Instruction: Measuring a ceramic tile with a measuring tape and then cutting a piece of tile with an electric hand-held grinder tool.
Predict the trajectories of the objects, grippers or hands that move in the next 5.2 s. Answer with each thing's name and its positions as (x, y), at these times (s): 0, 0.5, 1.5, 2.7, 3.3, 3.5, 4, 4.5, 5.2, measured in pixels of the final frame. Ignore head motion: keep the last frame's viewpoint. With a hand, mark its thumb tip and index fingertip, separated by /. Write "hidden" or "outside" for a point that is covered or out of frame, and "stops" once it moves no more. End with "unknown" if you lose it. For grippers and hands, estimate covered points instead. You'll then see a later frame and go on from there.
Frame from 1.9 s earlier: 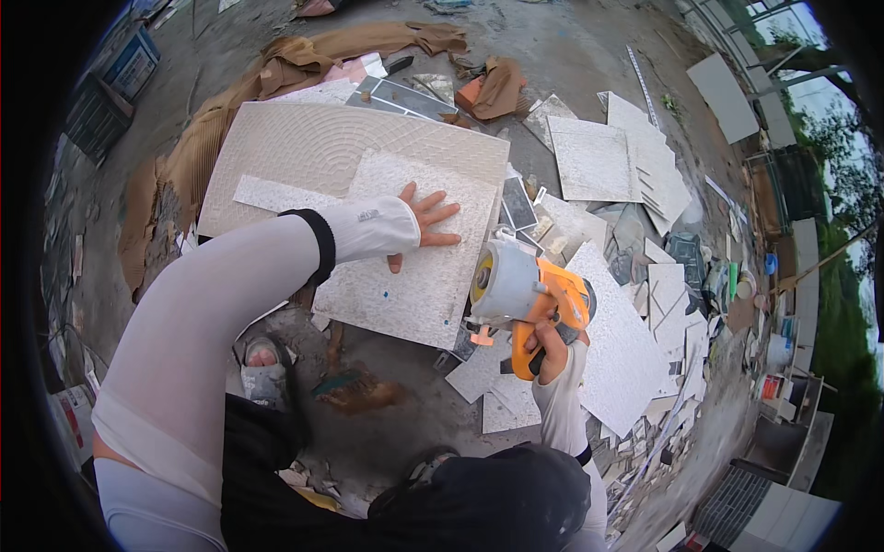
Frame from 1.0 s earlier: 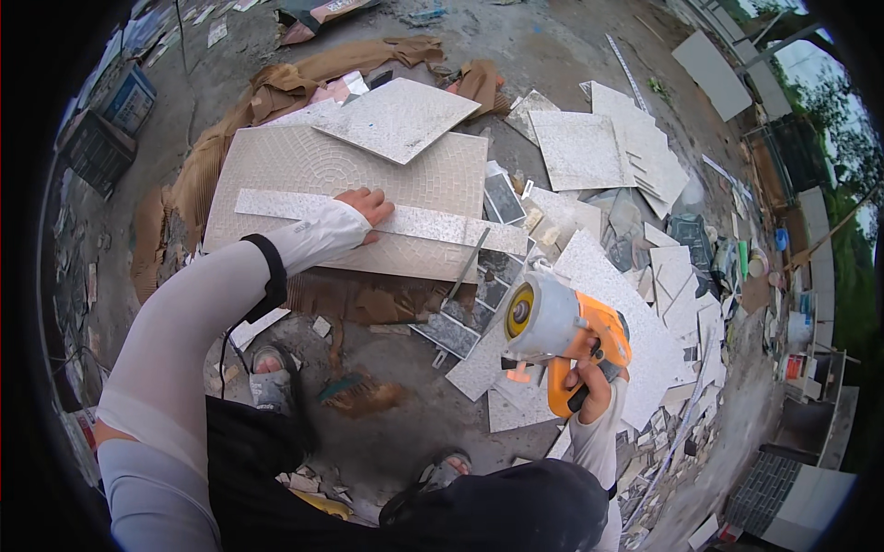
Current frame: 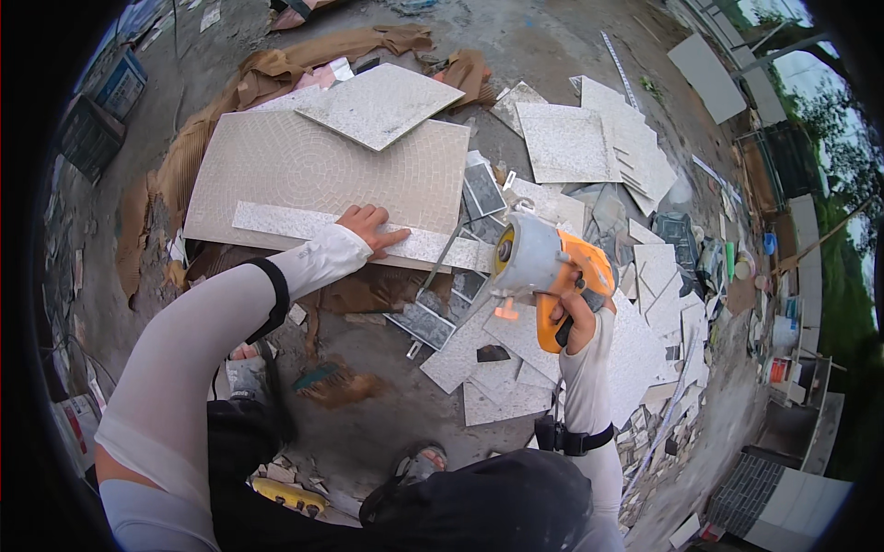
orange and grey electric grinder: (550, 268) (528, 246) (517, 252) (512, 256) (513, 266) (535, 289) (624, 404) (601, 490) (512, 501)
narrow speckled tile strip: (345, 230) (341, 229) (340, 228) (337, 228) (338, 229) (338, 230) (362, 231) (369, 214) (387, 216)
left hand: (376, 255)/(404, 234) (385, 255)/(406, 233) (387, 254)/(410, 233) (389, 254)/(411, 233) (390, 255)/(411, 233) (386, 255)/(407, 232) (365, 248)/(390, 226) (341, 219)/(369, 199) (360, 220)/(388, 201)
right hand: (568, 291)/(575, 275) (549, 267)/(552, 253) (550, 272)/(558, 257) (547, 279)/(552, 268) (548, 288)/(549, 272) (572, 310)/(572, 291) (598, 419)/(601, 408) (548, 485)/(550, 478) (504, 512)/(499, 495)

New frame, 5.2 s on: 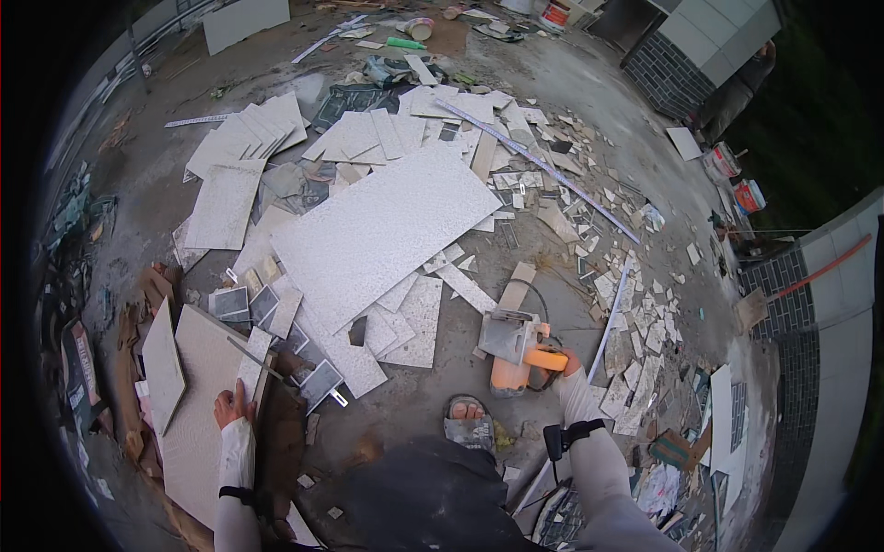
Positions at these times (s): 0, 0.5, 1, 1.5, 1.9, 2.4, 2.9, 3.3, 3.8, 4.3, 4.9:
square speckled white tile: (163, 366) (163, 366) (163, 366) (163, 366) (163, 366) (164, 367) (191, 324) (190, 340) (192, 401) (231, 274) (277, 257)
narrow speckled tile strip: (245, 386) (231, 380) (231, 433) (228, 443) (222, 451) (224, 456) (213, 450) (212, 446) (237, 471) (209, 445) (208, 445)
measuring tape blade: (602, 345) (602, 345) (566, 326) (465, 272) (164, 311) (176, 355) (205, 282) (189, 262) (180, 304) (285, 281) (317, 232)
left hand: (249, 408)/(235, 381) (235, 409)/(226, 376) (252, 444)/(265, 424) (255, 453)/(270, 440) (210, 450)/(181, 432) (233, 449)/(196, 450) (218, 446)/(184, 438) (198, 446)/(185, 443) (199, 475)/(192, 471) (264, 475)/(230, 461) (265, 474)/(230, 458)
right hand: (560, 344)/(540, 344) (560, 434)/(567, 434) (596, 345)/(598, 348) (522, 277)/(522, 277) (204, 343)/(217, 340) (184, 380)/(190, 377) (229, 326)/(229, 325) (244, 331)/(251, 331) (235, 354)/(237, 359) (295, 274)/(299, 287) (337, 258)/(340, 271)

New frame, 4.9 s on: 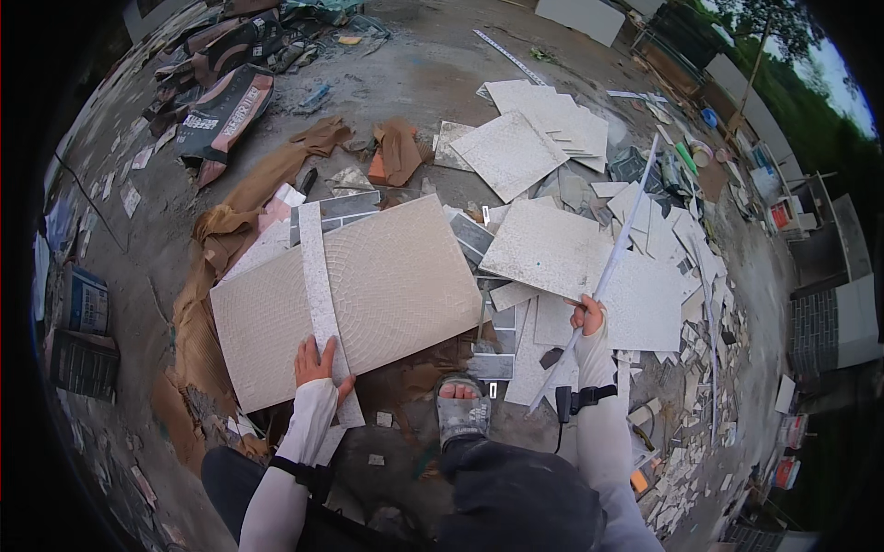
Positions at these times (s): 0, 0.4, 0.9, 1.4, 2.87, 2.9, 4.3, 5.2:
square speckled white tile: (548, 248) (546, 227) (506, 164) (493, 179) stops
narrow speckled tile strip: (322, 310) (319, 307) (313, 308) (315, 307) (342, 307) (343, 309) (366, 300) (366, 300)
large rectangular speckled white tile: (641, 304) (641, 304) (641, 304) (641, 304) (603, 291) (603, 290) (647, 292) (325, 297)
measuring tape blade: (606, 272) (614, 262) (539, 199) (562, 241) (621, 321) (620, 321) (720, 329) (325, 227)
left hand: (350, 381)/(331, 340) (348, 383)/(330, 342) (335, 386)/(322, 343) (333, 383)/(322, 338) (287, 339)/(310, 312) (288, 336)/(310, 310) (324, 311)/(326, 285) (268, 308)/(272, 323)
right hand: (586, 295)/(580, 306) (585, 280)/(576, 288) (517, 213)/(515, 212) (542, 285)/(544, 281) (593, 334)/(586, 346) (593, 334)/(586, 346) (698, 348)/(686, 351) (442, 367)/(430, 349)

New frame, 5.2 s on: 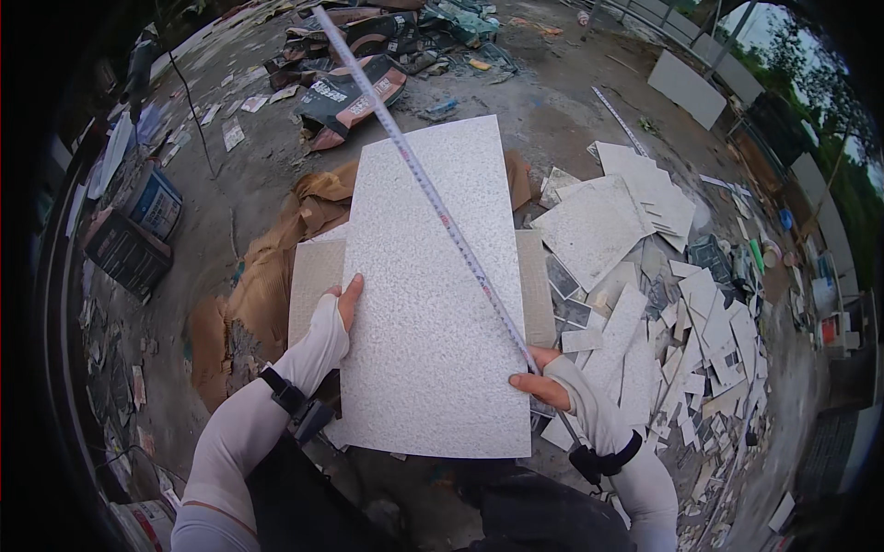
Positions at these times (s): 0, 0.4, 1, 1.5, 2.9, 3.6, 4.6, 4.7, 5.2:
large rectangular speckled white tile: (434, 283) (389, 315) (393, 317) (392, 314) (386, 311) (386, 311) (394, 322) stops
measuring tape blade: (449, 224) (397, 335) (397, 327) (391, 330) (375, 314) (446, 313) (613, 238) stops
left hand: (358, 278)/(351, 294) (325, 313)/(318, 324) (333, 311)/(317, 323) (337, 311)/(315, 323) (293, 263)/(309, 271) (417, 321)/(422, 326) (308, 365)/(319, 386) stops
right hand: (514, 378)/(505, 361) (452, 403)/(458, 392) (454, 397)/(474, 394) (449, 394)/(470, 386) (535, 417)/(550, 410) (473, 324)/(476, 326) (550, 214)/(557, 225) stops

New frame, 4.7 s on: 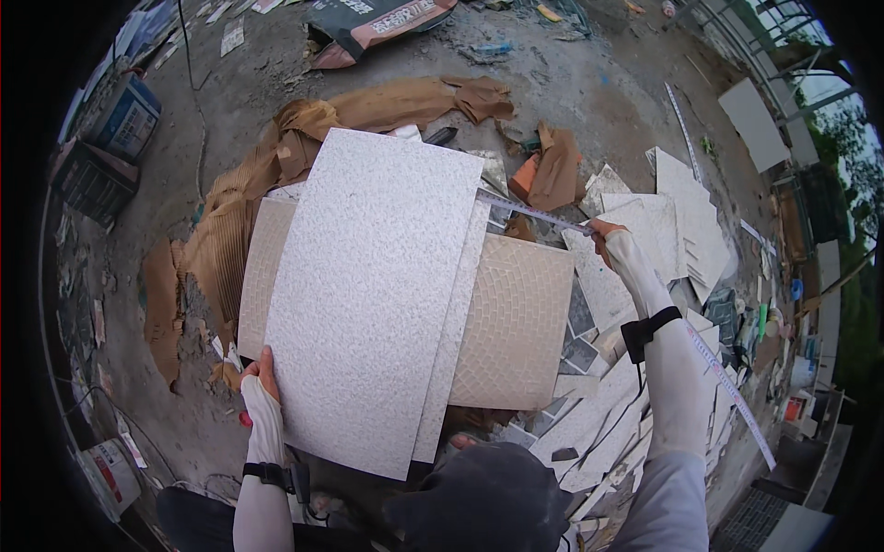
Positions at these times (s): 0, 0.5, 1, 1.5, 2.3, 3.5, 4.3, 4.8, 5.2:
measuring tape blade: (649, 280) (651, 281) (650, 281) (651, 282) (627, 452) (612, 479) stops
left hand: (263, 349)/(273, 369) (264, 348)/(272, 372) (265, 349)/(273, 375) (267, 350)/(272, 378) (281, 371)/(276, 369) (288, 378)/(268, 353) stops
right hand: (588, 223)/(593, 239) (590, 220)/(594, 236) (591, 217)/(595, 237) (593, 218)/(595, 239) (558, 424)/(562, 433) (545, 459)/(539, 452) stops

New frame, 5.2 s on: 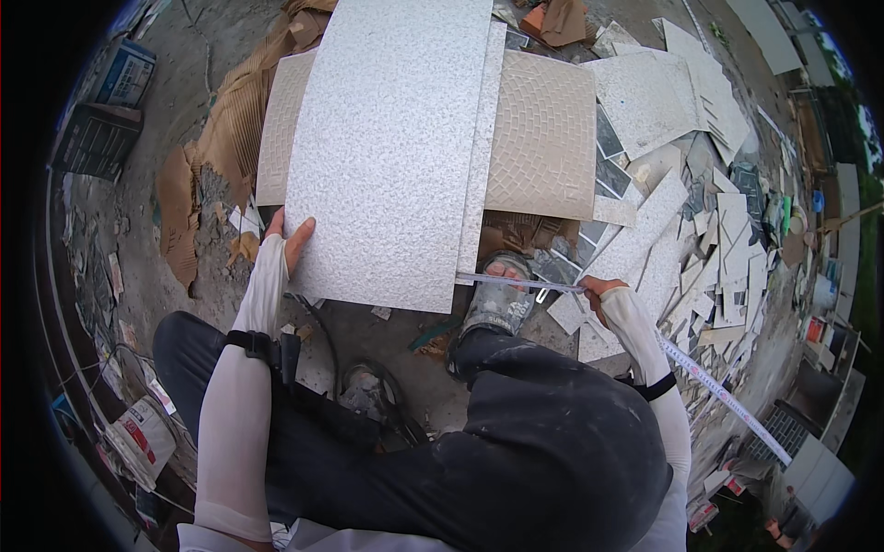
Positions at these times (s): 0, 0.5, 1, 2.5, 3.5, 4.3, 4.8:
orange and grey electric grinder: hidden hidden hidden hidden (585, 429) (641, 366) (587, 46)
measuring tape blade: (656, 338) (658, 338) (678, 312) (679, 132) stops
right hand: (592, 295)/(584, 289) (592, 295)/(585, 290) (616, 247)/(620, 261) (619, 60)/(621, 52) (602, 460)/(602, 461) (662, 388)/(658, 373) (613, 52)/(617, 54)

